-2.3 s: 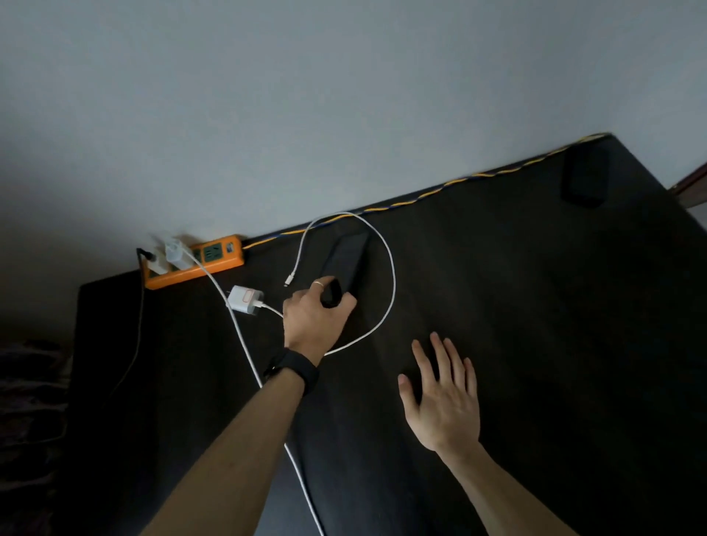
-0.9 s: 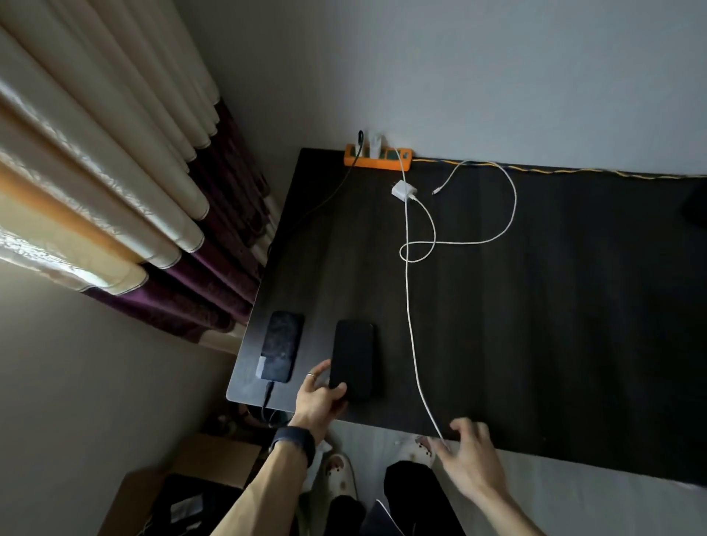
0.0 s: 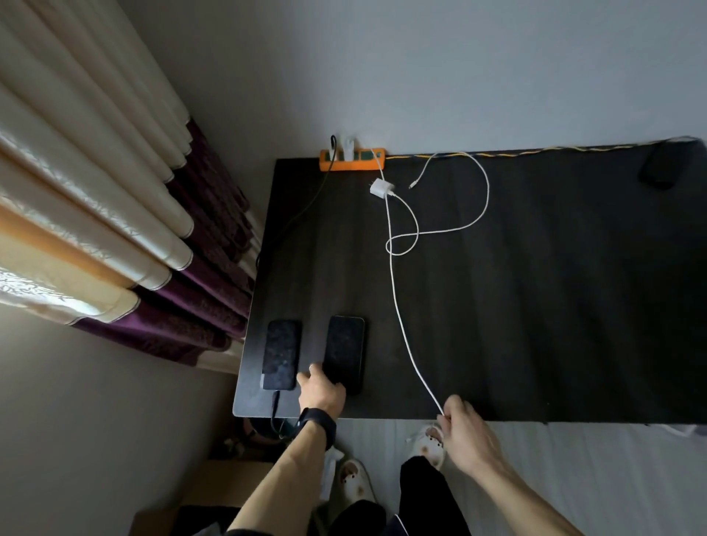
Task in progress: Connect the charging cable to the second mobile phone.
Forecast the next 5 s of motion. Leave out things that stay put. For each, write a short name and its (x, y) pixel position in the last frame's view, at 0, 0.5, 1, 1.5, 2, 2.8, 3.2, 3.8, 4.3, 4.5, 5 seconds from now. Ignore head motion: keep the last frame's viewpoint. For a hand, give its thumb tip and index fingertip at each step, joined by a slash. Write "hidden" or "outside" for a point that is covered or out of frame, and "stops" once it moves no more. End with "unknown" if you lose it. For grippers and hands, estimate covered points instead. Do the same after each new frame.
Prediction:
long white charging cable: (407, 345) (389, 344) (346, 396) (294, 375) (243, 442) (258, 465) (261, 431) (273, 384) (269, 381) stops
left hand: (335, 385)/(322, 369) (368, 318)/(381, 333) (330, 360)/(312, 338) (239, 416)/(248, 409) (390, 497)/(383, 471) outside (313, 469)/(317, 443) (356, 377)/(329, 343) (360, 370)/(326, 336) (351, 359)/(346, 355) (351, 361)/(350, 359)
right hand: (439, 413)/(447, 417) (436, 414)/(455, 431) (444, 442)/(458, 461) (478, 431)/(492, 446) (407, 481)/(415, 485) (424, 432)/(406, 434) (366, 438)/(369, 459) (381, 398)/(367, 400) (393, 404)/(389, 391) (401, 404)/(396, 393) (387, 399)/(377, 404)

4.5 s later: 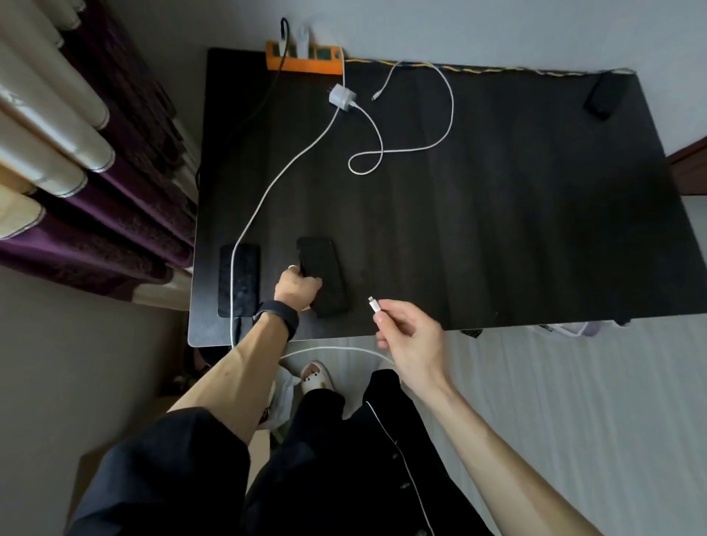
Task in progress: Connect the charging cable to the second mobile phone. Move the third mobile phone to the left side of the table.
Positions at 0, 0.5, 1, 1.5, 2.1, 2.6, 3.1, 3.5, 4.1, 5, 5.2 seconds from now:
large black smartphone: (323, 274) (330, 266) (328, 260) (331, 263) (332, 260) (335, 257) (300, 289) (297, 280) stops
long white charging cable: (232, 304) (236, 300) (234, 296) (235, 293) (235, 292) (235, 294) (236, 252) stops
left hand: (318, 281)/(311, 277) (326, 276)/(322, 276) (325, 270)/(311, 273) (328, 272)/(313, 276) (329, 270)/(327, 266) (331, 271)/(329, 258) (292, 295)/(282, 280) (319, 302)/(274, 263) (326, 294)/(296, 264) (591, 150)/(590, 131) (609, 139)/(609, 112)
right hand: (380, 315)/(376, 304) (368, 309)/(358, 314) (359, 300)/(351, 309) (365, 299)/(353, 297) (370, 301)/(358, 293) (362, 307)/(374, 280) (379, 329)/(386, 296) (384, 340)/(387, 297) (386, 334)/(386, 301) (620, 184)/(630, 173) (624, 178)/(633, 167)

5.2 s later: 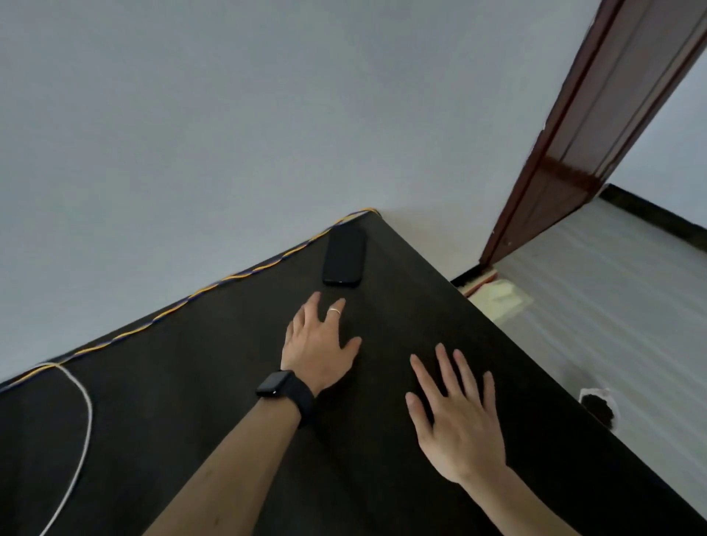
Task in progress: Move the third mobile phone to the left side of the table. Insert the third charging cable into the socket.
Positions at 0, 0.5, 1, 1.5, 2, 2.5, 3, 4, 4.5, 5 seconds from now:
small black smartphone: (345, 255) (347, 257) (301, 485) outside outside outside outside hidden hidden hidden
white charger with cable: (87, 442) (87, 442) (87, 442) (87, 442) (87, 442) (87, 442) (87, 442) outside outside outside
left hand: (359, 336)/(339, 296) (363, 280)/(346, 267) (277, 513)/(283, 508) unknown
right hand: (411, 388)/(418, 351) (412, 393)/(418, 357) (368, 441)/(386, 430) outside outside outside outside outside outside outside

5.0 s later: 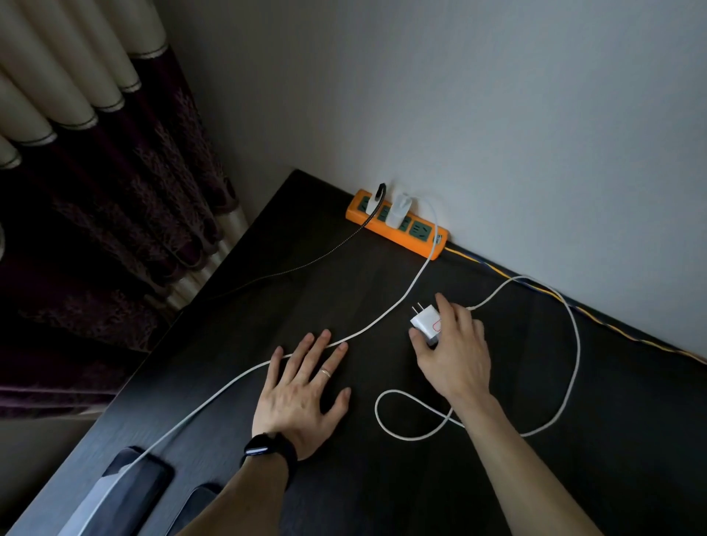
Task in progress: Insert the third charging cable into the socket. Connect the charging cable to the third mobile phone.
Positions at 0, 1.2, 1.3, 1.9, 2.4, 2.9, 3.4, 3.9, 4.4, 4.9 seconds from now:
white charger with cable: (428, 323) (430, 222) (427, 221) (430, 226) (419, 221) (418, 224) (414, 224) (415, 223) (438, 319) (493, 417)
left hand: (347, 387)/(340, 339) (346, 385)/(338, 336) (346, 385)/(337, 336) (346, 384)/(337, 336) (346, 384)/(338, 336) (346, 385)/(337, 337) (345, 385)/(337, 338) (344, 385)/(336, 338) (347, 388)/(339, 344) (338, 404)/(340, 369)
right hand: (413, 331)/(441, 299) (426, 230)/(434, 208) (425, 228)/(428, 211) (430, 241)/(439, 215) (421, 223)/(425, 218) (418, 228)/(428, 221) (427, 234)/(428, 208) (425, 217)/(431, 196) (483, 323)/(479, 311) outside

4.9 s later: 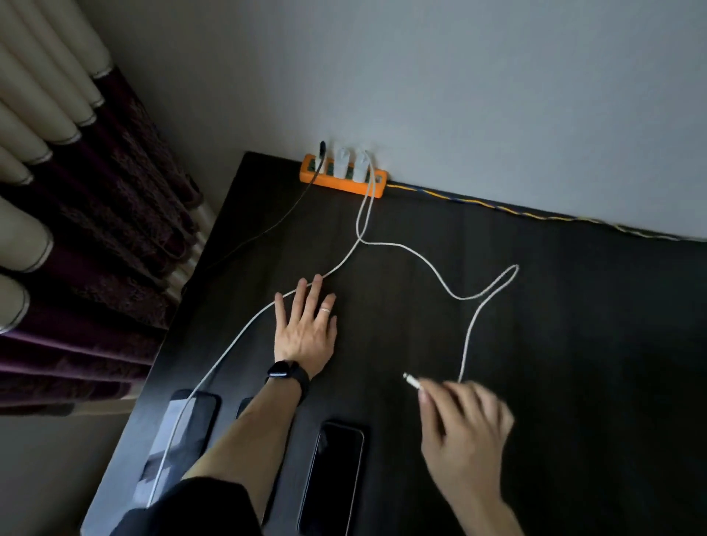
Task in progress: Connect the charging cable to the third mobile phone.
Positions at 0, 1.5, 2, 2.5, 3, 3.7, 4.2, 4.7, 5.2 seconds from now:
small black smartphone: (333, 480) (389, 528) (382, 513) (356, 469) (385, 507) (381, 511) (376, 527) (377, 521) (364, 512)
white charger with cable: (442, 282) (415, 472) (417, 460) (402, 524) outside (381, 532) (396, 483) (381, 515) (383, 524)
left hand: (333, 320)/(329, 296) outside outside/(358, 485) outside/(335, 489) outside/(372, 514) outside/(325, 461) outside/(319, 457) outside/(332, 470) outside/(322, 469)
right hand: (429, 396)/(426, 385) outside outside outside outside outside outside outside outside

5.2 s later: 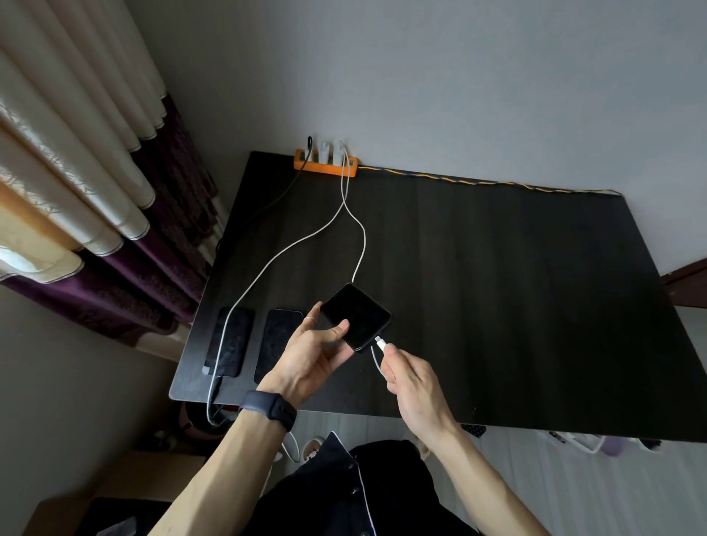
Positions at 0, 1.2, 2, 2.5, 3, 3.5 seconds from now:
small black smartphone: (356, 316) (345, 319) (336, 353) (329, 352) stops
white charger with cable: (359, 263) (359, 261) (349, 284) stops
left hand: (350, 329)/(330, 301) (339, 336)/(317, 295) (321, 360)/(320, 319) (294, 379)/(290, 342) (293, 379)/(290, 341) (329, 374)/(316, 340)
right hand: (387, 345)/(402, 378) (366, 354)/(375, 394) (356, 389)/(359, 364) (332, 393)/(330, 355) (331, 389)/(331, 356) (357, 378)/(352, 362)

